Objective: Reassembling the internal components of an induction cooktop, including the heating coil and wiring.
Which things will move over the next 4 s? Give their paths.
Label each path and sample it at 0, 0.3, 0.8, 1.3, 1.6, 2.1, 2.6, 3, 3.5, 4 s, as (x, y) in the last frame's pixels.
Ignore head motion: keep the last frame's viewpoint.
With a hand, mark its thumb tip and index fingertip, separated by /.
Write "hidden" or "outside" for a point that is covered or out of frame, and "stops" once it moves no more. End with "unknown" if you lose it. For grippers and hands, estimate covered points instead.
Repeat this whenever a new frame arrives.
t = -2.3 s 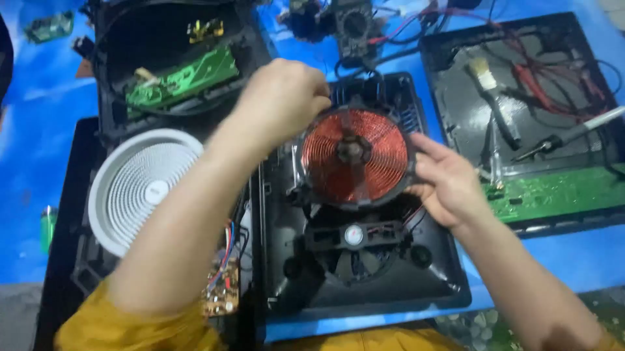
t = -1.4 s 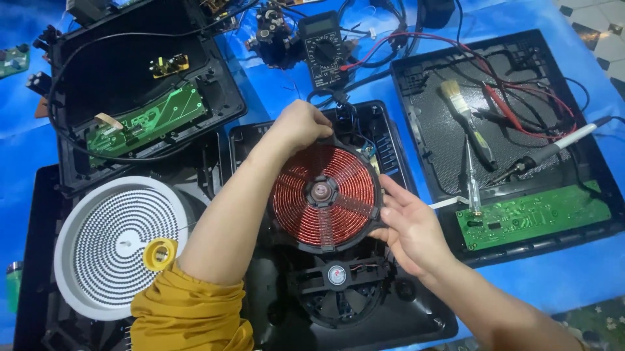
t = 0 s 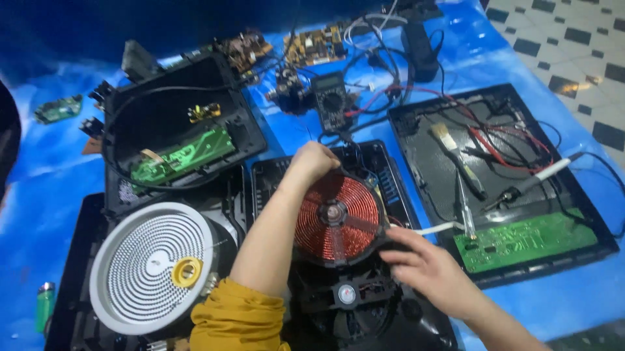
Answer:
right hand: (400, 276)/(389, 233) (394, 247)/(390, 233) (386, 240)/(386, 238) (386, 241)/(387, 236) (383, 239)/(385, 238) (382, 242)/(385, 240) (388, 245)/(383, 237) stops

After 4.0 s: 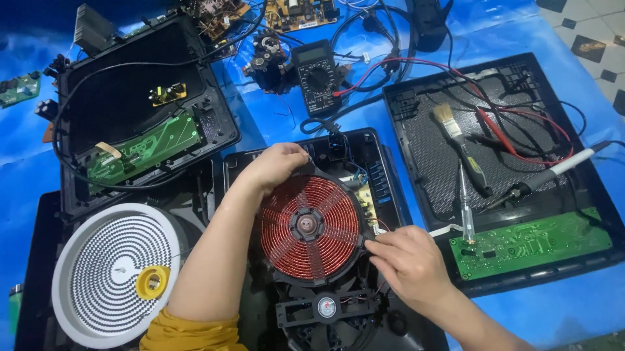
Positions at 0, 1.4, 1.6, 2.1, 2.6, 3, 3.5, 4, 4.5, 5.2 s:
round copper induction coil in black frame: (307, 225) (312, 224) (312, 223) (314, 225) (317, 237) (307, 237) (312, 224) (314, 225) stops
left hand: (303, 158)/(309, 162) (311, 160)/(316, 142) (313, 159)/(318, 144) (315, 162)/(319, 151) (281, 256)/(272, 222) (292, 308)/(271, 228) (273, 279)/(270, 224) (263, 281)/(274, 253) (268, 278)/(268, 273) (263, 275)/(269, 250)
right hand: (375, 259)/(368, 245) (379, 259)/(372, 247) (378, 256)/(371, 249) (380, 261)/(375, 251) (382, 266)/(377, 257) (373, 264)/(367, 252) (375, 254)/(372, 246) (381, 254)/(377, 246) stops

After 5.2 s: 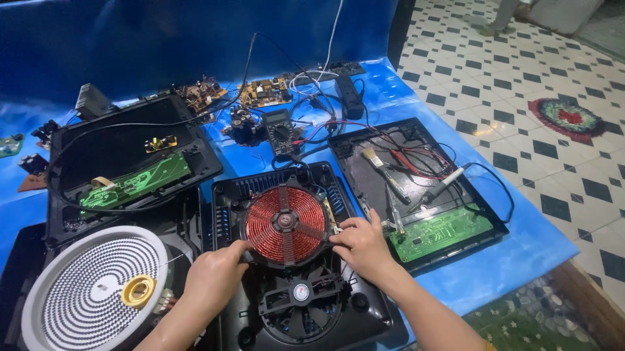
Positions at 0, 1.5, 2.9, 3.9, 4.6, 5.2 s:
left hand: (241, 268)/(247, 246) (240, 272)/(246, 250) (244, 269)/(246, 254) (244, 269)/(247, 254) (243, 270)/(248, 255) (243, 273)/(245, 259)

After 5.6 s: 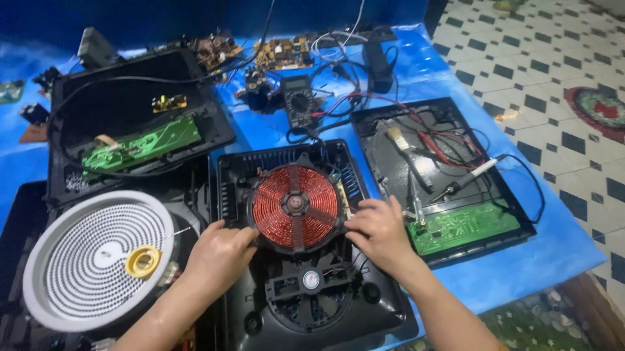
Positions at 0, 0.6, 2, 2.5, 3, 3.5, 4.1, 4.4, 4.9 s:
clear-handled tester screwdriver: (417, 202) (417, 202) (417, 202) (417, 202) (420, 194) (463, 209) (467, 200) (370, 221) (355, 227)
right hand: (349, 237)/(347, 227) (351, 238)/(347, 230) (530, 247)/(535, 239) (444, 221)/(446, 210) (432, 208)/(430, 186) (469, 206)/(478, 197) (454, 195)/(454, 202) (376, 235)/(382, 227) (356, 235)/(352, 228)

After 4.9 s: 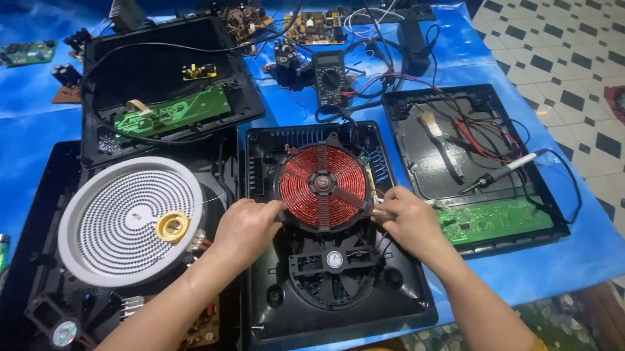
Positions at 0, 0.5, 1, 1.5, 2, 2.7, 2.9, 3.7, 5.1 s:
clear-handled tester screwdriver: (381, 212) (390, 213) (425, 250) (414, 244) (424, 245) (418, 235) (448, 245) (496, 292) (393, 194)
left hand: (275, 225)/(281, 206) (278, 217)/(274, 220) (275, 224)/(272, 222) (275, 230)/(271, 230) (265, 240)/(257, 216) (261, 233)/(266, 203) (263, 238)/(264, 203) (263, 252)/(267, 220) (293, 205)/(295, 179)
right hand: (381, 220)/(376, 212) (389, 218)/(386, 202) (410, 256)/(418, 230) (405, 253)/(406, 232) (415, 255)/(413, 227) (409, 243)/(410, 220) (430, 248)/(427, 223) (501, 295)/(471, 288) (407, 200)/(403, 195)

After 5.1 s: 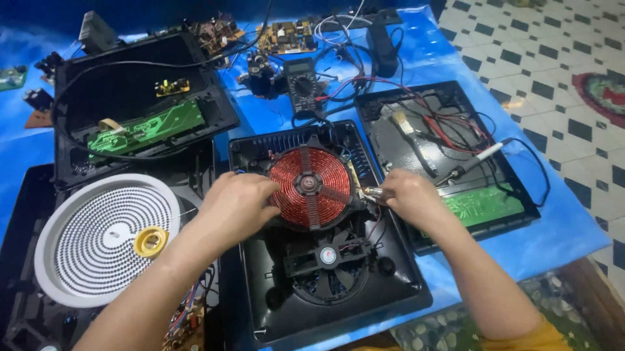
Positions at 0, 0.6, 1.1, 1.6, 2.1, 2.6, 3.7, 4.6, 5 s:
clear-handled tester screwdriver: (376, 194) (376, 189) (376, 184) (367, 181) (420, 172) (426, 184) (454, 208) (447, 202) (447, 203)
left hand: (276, 213)/(277, 187) (343, 218)/(344, 202) (361, 207)/(364, 180) (355, 200)/(365, 188) (346, 195)/(353, 187) (332, 175)/(338, 165) (364, 207)/(364, 205) (373, 203)/(363, 209) (372, 200)/(365, 206)
right hand: (390, 199)/(386, 194) (384, 201)/(385, 191) (377, 200)/(380, 191) (360, 195)/(369, 197) (406, 173)/(392, 172) (401, 179)/(403, 178) (427, 200)/(437, 201) (420, 193)/(426, 196) (419, 193)/(425, 196)

